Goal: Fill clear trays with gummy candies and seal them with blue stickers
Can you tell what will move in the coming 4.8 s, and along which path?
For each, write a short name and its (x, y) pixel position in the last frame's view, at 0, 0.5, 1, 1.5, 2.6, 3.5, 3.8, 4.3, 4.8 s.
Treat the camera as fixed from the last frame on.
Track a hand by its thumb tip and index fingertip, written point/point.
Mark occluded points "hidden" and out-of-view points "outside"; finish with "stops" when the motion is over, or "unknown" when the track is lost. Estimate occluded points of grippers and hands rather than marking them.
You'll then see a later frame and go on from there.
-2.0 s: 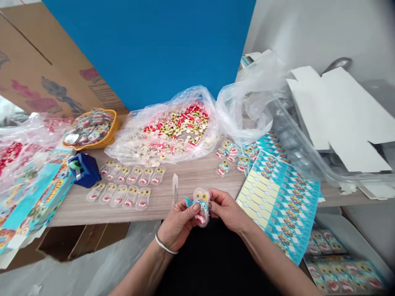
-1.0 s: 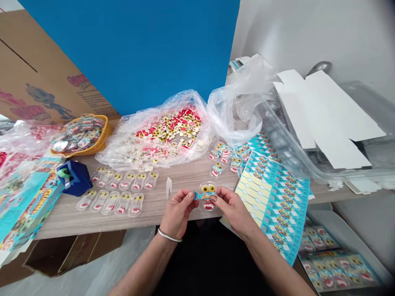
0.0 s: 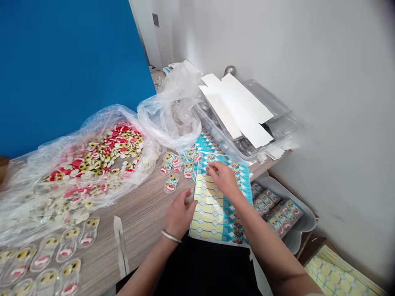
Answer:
clear gummy candy tray: (89, 232) (89, 232) (89, 232) (89, 232) (95, 235) (141, 230) (144, 228) (146, 227) (135, 259)
blue and yellow sticker sheet: (221, 200) (231, 204) (229, 205) (221, 206) (225, 194) stops
blue sticker strip: hidden hidden (210, 180) (219, 174) outside (142, 240) (142, 233) (144, 227) (130, 262)
left hand: (197, 201)/(192, 191) (210, 187)/(205, 184) (210, 191)/(208, 187) (208, 191)/(214, 188) outside (134, 244)/(141, 248) (134, 234)/(134, 226) (137, 228)/(133, 227) (123, 286)/(123, 287)
right hand: (208, 167)/(206, 166) (214, 186)/(209, 183) (210, 182)/(207, 186) (224, 170)/(222, 173) (95, 249)/(91, 229) (149, 231)/(149, 223) (152, 225)/(152, 221) (153, 220)/(150, 212) (141, 249)/(140, 242)

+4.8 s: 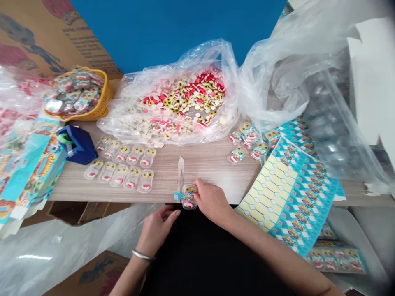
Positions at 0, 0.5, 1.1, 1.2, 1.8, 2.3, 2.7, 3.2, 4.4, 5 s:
clear gummy candy tray: (189, 197) (175, 201) (209, 197) (210, 196) (218, 182) (215, 186) (227, 167) (267, 134) stops
blue and yellow sticker sheet: (288, 194) (288, 194) (288, 194) (288, 194) (288, 194) (288, 194) (288, 194) (291, 205) (300, 214) (292, 196)
blue sticker strip: (187, 197) (177, 200) (205, 190) (206, 190) (216, 181) (214, 185) (226, 167) (267, 134) stops
left hand: (181, 209)/(178, 209) (176, 202)/(176, 204) (212, 196)/(213, 198) (215, 198)/(214, 198) (213, 180)/(209, 177) (220, 185)/(217, 180) (221, 178)/(219, 169) (277, 186)/(262, 170) (284, 173)/(279, 166) (291, 175)/(294, 178)
right hand: (196, 193)/(195, 187) (189, 201)/(190, 193) (216, 196)/(216, 196) (214, 199)/(215, 196) (225, 182)/(224, 184) (222, 188)/(221, 188) (239, 166)/(240, 161) (301, 143)/(294, 140) (308, 165)/(299, 167) (318, 184)/(317, 179)

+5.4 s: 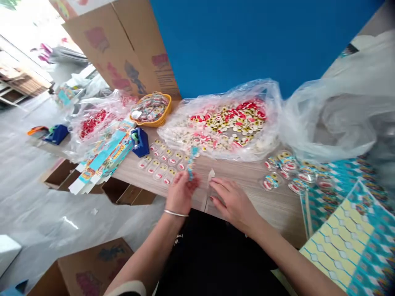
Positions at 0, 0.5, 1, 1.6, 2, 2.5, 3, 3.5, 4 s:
clear gummy candy tray: (181, 182) (183, 183) (227, 198) (229, 198) (227, 198) (220, 206) (205, 215) (222, 202) (239, 203)
blue sticker strip: (193, 163) (157, 170) (224, 185) (226, 206) (226, 198) (217, 203) (201, 213) (219, 200) (235, 202)
left hand: (191, 173)/(190, 175) (154, 178)/(155, 180) (215, 186)/(214, 190) (224, 198)/(222, 201) (223, 191)/(222, 187) (214, 200)/(209, 189) (209, 212)/(206, 215) (226, 200)/(223, 202) (248, 204)/(243, 203)
right hand: (214, 197)/(209, 184) (180, 192)/(185, 177) (230, 205)/(233, 189) (238, 203)/(237, 202) (236, 198)/(236, 193) (229, 203)/(227, 199) (211, 209)/(211, 206) (236, 203)/(238, 209) (250, 204)/(247, 204)

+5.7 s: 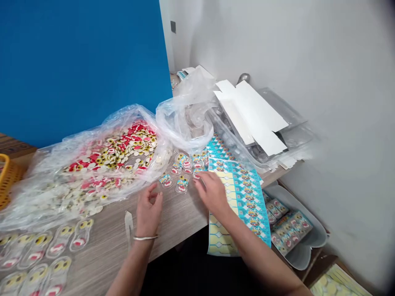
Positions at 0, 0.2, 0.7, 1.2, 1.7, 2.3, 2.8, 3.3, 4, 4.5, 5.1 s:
clear gummy candy tray: (81, 234) (81, 234) (81, 234) (81, 234) (81, 234) (81, 234) (81, 234) (116, 241) (145, 229) (150, 226) (150, 242)
blue and yellow sticker sheet: (238, 210) (238, 210) (246, 212) (243, 214) (240, 214) (195, 208) stops
blue sticker strip: hidden hidden hidden (217, 177) (221, 174) (202, 181) (1, 290) (48, 267) (146, 246) (146, 228) (144, 243)
left hand: (165, 191)/(162, 184) (198, 187)/(196, 180) (220, 180)/(216, 179) (218, 183)/(217, 179) (217, 187)/(220, 183) (196, 187)/(200, 189) outside (42, 286)/(52, 283) (139, 248)/(141, 253) (141, 228)/(138, 221) (137, 255)/(125, 268)
right hand: (195, 180)/(195, 174) (223, 187)/(225, 177) (227, 182)/(222, 177) (218, 178)/(214, 179) (224, 170)/(222, 174) (202, 199)/(195, 197) (96, 246)/(90, 235) (114, 257)/(105, 244) (154, 234)/(151, 226) (154, 225)/(156, 221) (156, 235)/(151, 230)

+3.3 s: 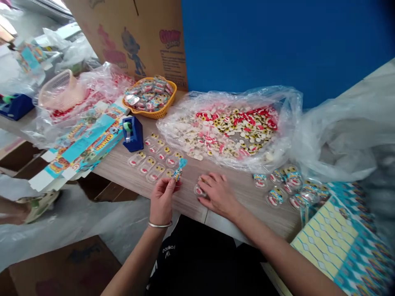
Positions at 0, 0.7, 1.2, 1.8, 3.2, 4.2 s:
clear gummy candy tray: (201, 187) (235, 204) (232, 203) (222, 213) (259, 230) (267, 219)
blue sticker strip: (178, 171) (240, 222) (234, 204) (222, 210) (263, 228) (275, 224)
left hand: (175, 180)/(175, 182) (235, 219)/(230, 221) (231, 200)/(229, 192) (215, 214)/(203, 213) (274, 237)/(267, 239) (279, 221)/(269, 216)
right hand: (200, 198)/(199, 184) (251, 220)/(249, 210) (241, 207)/(243, 206) (233, 214)/(230, 206) (273, 235)/(258, 226) (284, 226)/(273, 220)

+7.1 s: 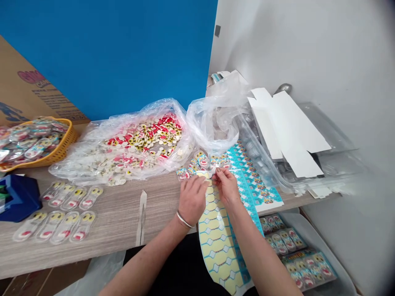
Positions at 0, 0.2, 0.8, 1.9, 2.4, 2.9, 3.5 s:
clear gummy candy tray: (83, 227) (83, 227) (83, 227) (144, 221) (153, 213) (152, 219) (146, 217)
blue and yellow sticker sheet: (227, 230) (226, 228) (207, 207) stops
blue sticker strip: (215, 172) (223, 167) (102, 214) (142, 209) (146, 204) (146, 205) (150, 219)
left hand: (204, 189)/(209, 182) (208, 189)/(213, 186) (94, 222)/(103, 225) (130, 224)/(134, 220) (137, 215)/(141, 214) (138, 215)/(142, 217) (139, 224)/(142, 231)
right hand: (217, 169)/(217, 171) (227, 166)/(227, 167) (125, 230)/(114, 220) (152, 214)/(148, 213) (154, 219)/(153, 211) (153, 221)/(150, 212) (154, 217)/(151, 212)

